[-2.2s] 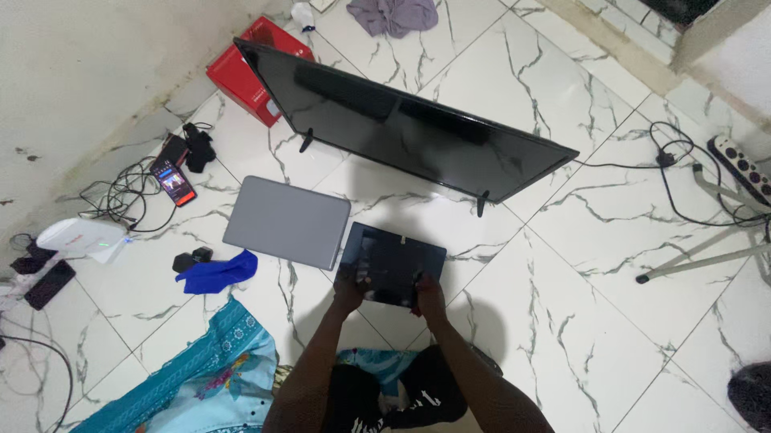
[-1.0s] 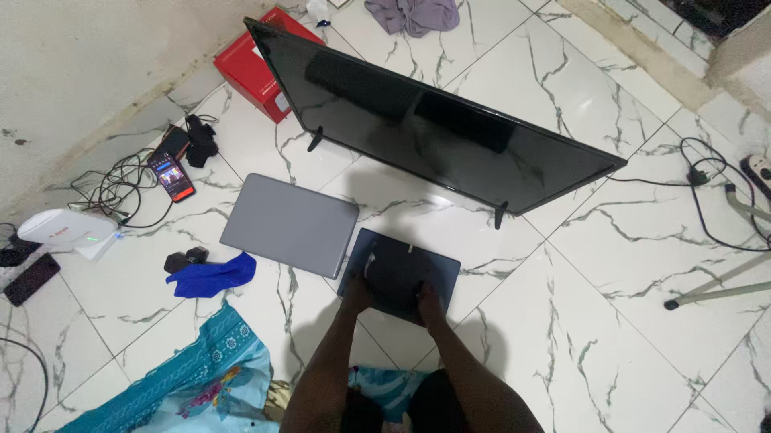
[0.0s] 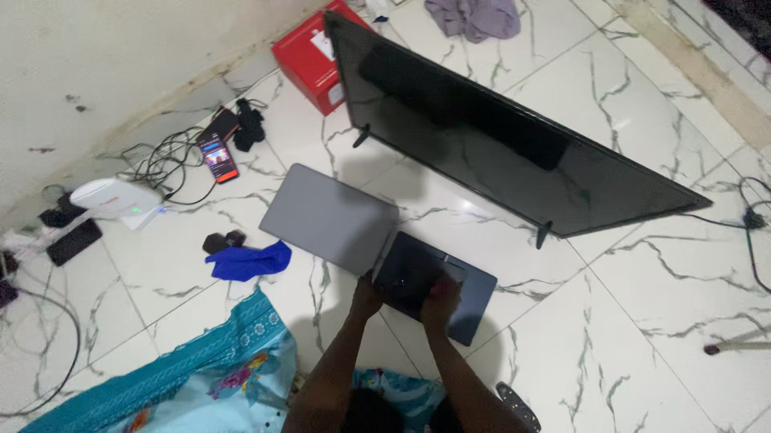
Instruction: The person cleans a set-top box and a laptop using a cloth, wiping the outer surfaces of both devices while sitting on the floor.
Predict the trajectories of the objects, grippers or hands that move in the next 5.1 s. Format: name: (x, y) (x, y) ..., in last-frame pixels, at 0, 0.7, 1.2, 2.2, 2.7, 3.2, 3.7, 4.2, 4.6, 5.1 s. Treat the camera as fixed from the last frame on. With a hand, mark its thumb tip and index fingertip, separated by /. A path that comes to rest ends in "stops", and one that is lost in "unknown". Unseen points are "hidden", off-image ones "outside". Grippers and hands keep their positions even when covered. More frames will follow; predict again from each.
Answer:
gray laptop: (329, 220) (329, 220) (326, 214) (325, 216) (324, 216) (321, 216) (339, 247) (373, 278) (398, 278) (435, 263)
maroon cloth: (443, 285) (365, 258) (353, 269) (360, 267) (361, 256) (355, 253) (400, 302) (471, 354) (506, 366) (550, 371)
left hand: (384, 278)/(373, 258) (336, 262)/(331, 254) (339, 259)/(326, 257) (338, 273)/(326, 271) (335, 268)/(324, 268) (322, 284)/(315, 266) (281, 293)/(305, 280) (345, 284)/(361, 273) (320, 289)/(344, 268) (390, 315)/(382, 282)
right hand: (440, 286)/(445, 271) (353, 255)/(352, 248) (352, 249)/(347, 253) (364, 248)/(357, 249) (350, 242)/(358, 240) (344, 244)/(350, 253) (385, 289)/(388, 285) (458, 342)/(454, 331) (490, 362)/(497, 344) (531, 360)/(533, 354)

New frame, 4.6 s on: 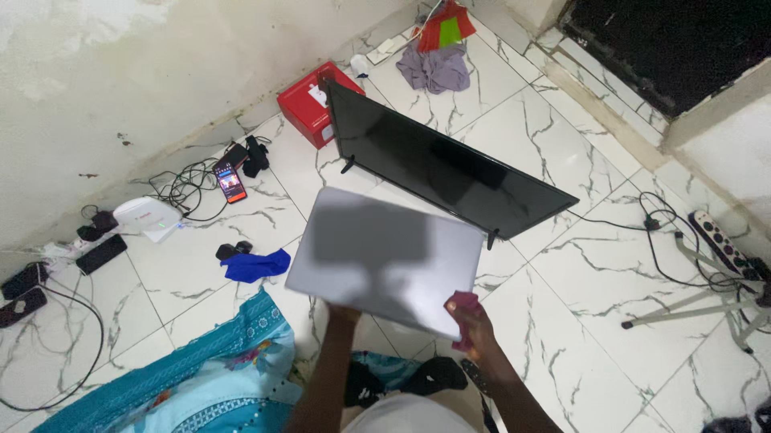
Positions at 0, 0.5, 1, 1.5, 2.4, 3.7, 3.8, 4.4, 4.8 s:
gray laptop: (385, 262) (413, 245) (413, 258) (427, 261) (430, 270) (411, 268) (415, 269) (430, 284) (422, 275)
maroon cloth: (464, 313) (490, 305) (497, 268) (468, 271) (427, 274) (439, 266) (416, 268) (377, 213) (419, 212)
left hand: (330, 266)/(347, 253) (383, 272)/(376, 256) (391, 292)/(379, 272) (400, 294)/(386, 272) (401, 300)/(390, 278) (385, 298)/(381, 281) (388, 305)/(379, 279) (400, 307)/(388, 279) (392, 304)/(383, 280)
right hand: (452, 308)/(458, 301) (477, 297)/(480, 297) (491, 267)/(488, 258) (437, 273)/(443, 243) (407, 289)/(398, 261) (426, 281)/(435, 250) (404, 278)/(404, 247) (369, 218)/(381, 189) (415, 204)/(428, 214)

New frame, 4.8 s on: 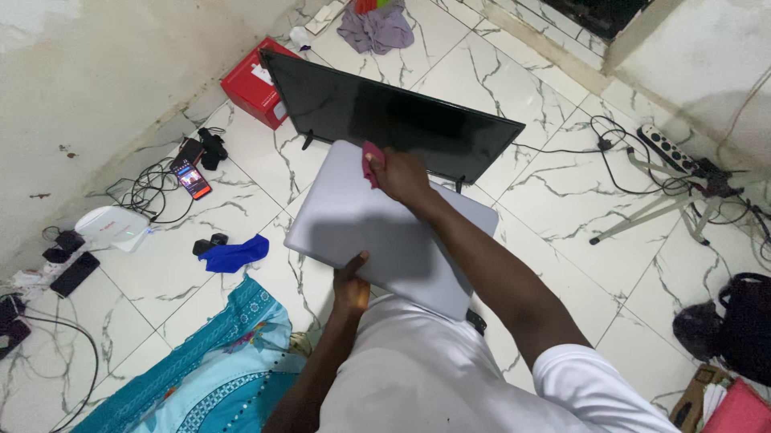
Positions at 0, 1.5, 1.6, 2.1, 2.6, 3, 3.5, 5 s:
gray laptop: (390, 227) (381, 185) (384, 183) (402, 197) (404, 205) (406, 207) (384, 210) (387, 229)
maroon cloth: (372, 162) (471, 226) (476, 224) (498, 209) (508, 168) (396, 213) (375, 211) (359, 243)
left hand: (365, 257)/(353, 239) (355, 224)/(354, 223) (347, 229)/(351, 226) (279, 246)/(326, 216) (352, 263)/(353, 239) (367, 266)/(362, 244) (352, 279)/(346, 258) (350, 287)/(345, 266)
right hand: (366, 155)/(381, 164) (468, 229)/(457, 221) (471, 230)/(465, 218) (498, 215)/(484, 205) (508, 177)/(500, 181) (403, 226)/(410, 190) (406, 240)/(384, 213) (361, 274)/(352, 238)

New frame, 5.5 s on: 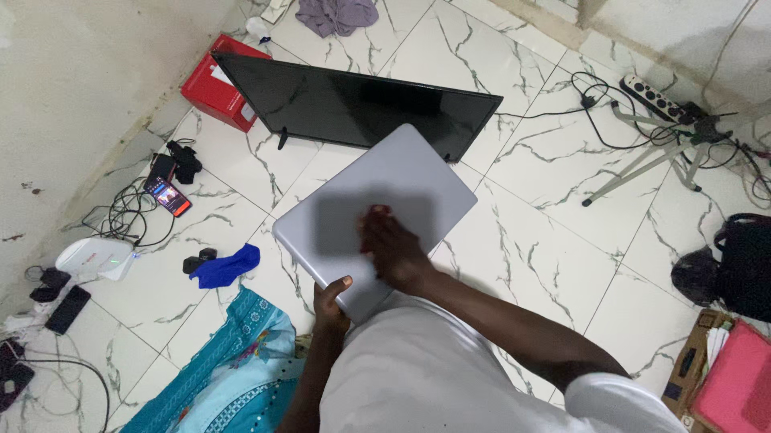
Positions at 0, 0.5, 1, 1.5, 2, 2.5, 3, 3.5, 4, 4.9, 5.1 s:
gray laptop: (375, 221) (386, 229) (387, 243) (401, 252) (426, 262) (430, 287) (413, 336) (426, 346) (439, 333) (443, 328) (445, 326)
maroon cloth: (372, 224) (368, 173) (377, 245) (395, 230) (408, 236) (429, 243) (416, 283) (430, 307) (453, 298) (430, 347) (404, 328)
left hand: (347, 284)/(342, 263) (371, 298)/(357, 284) (357, 299)/(350, 281) (369, 303)/(360, 285) (398, 307)/(390, 291) (396, 335)/(388, 314) (369, 379)/(365, 350) (364, 351)/(365, 337) (363, 373)/(369, 351) (399, 365)/(389, 339) (401, 368)/(388, 339)
right hand: (373, 258)/(365, 232) (362, 184)/(367, 151) (378, 256)/(384, 223) (393, 247)/(395, 216) (412, 256)/(409, 225) (426, 256)/(430, 233) (409, 273)/(421, 291) (422, 283)/(426, 296) (450, 271)/(456, 291) (408, 360)/(403, 329) (389, 343)/(380, 314)

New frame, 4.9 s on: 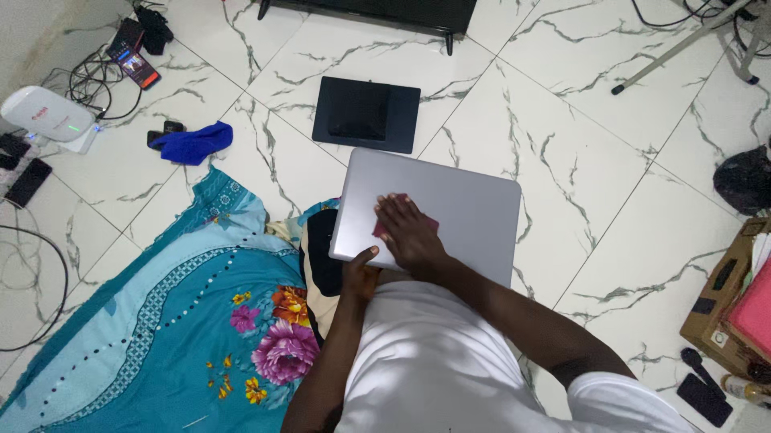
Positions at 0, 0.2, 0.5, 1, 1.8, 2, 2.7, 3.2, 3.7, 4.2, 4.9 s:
gray laptop: (426, 219) (428, 214) (410, 216) (404, 235) (413, 240) (413, 245) (417, 241) (426, 244) (422, 228) (406, 217) (405, 216)
maroon cloth: (406, 225) (378, 203) (360, 163) (360, 184) (382, 191) (425, 182) (445, 184) (468, 182) (441, 168) (426, 164) (430, 157)
left hand: (374, 251)/(368, 231) (375, 252)/(366, 227) (357, 262)/(352, 240) (282, 266)/(315, 244) (326, 185)/(324, 195) (336, 187)/(332, 200) (427, 181)/(415, 194) (427, 176)/(413, 197) (419, 172)/(409, 186) (407, 158)/(404, 163) (401, 168)/(395, 177)
right hand: (381, 237)/(377, 205) (361, 217)/(353, 187) (353, 162)/(364, 133) (348, 176)/(373, 183) (372, 179)/(381, 196) (422, 168)/(428, 195) (442, 176)/(454, 181) (470, 174)/(470, 159) (442, 159)/(452, 173) (427, 161)/(431, 159) (432, 150)/(432, 147)

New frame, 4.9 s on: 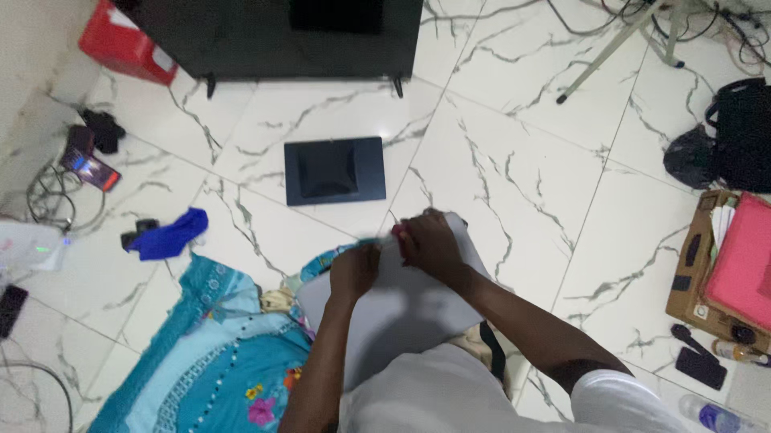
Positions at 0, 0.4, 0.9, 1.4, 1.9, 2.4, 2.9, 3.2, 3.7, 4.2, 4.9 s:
gray laptop: (392, 298) (406, 302) (406, 306) (409, 297) (407, 297) (410, 299) (409, 300) (411, 297) (415, 297) (413, 294) (431, 274)
maroon cloth: (401, 238) (415, 290) (442, 250) (423, 279) (476, 254) (423, 244) (466, 235) (488, 264) (497, 273) (496, 268) (447, 274)
left hand: (377, 248)/(373, 254) (390, 247)/(388, 249) (400, 245)/(394, 248) (407, 240)/(400, 245) (406, 242)/(400, 245) (410, 243)/(403, 249) (408, 243)/(403, 246) (403, 245)/(400, 247) (384, 254)/(380, 239) (347, 300)/(349, 286) (393, 306)/(391, 284)
right hand: (401, 232)/(400, 227) (416, 302)/(413, 279) (445, 249)/(459, 224) (423, 284)/(432, 252) (477, 250)/(493, 235) (419, 240)/(428, 246) (469, 226)/(465, 226) (496, 246)/(481, 252) (486, 262)/(488, 263) (486, 255)/(488, 271) (440, 287)/(439, 265)

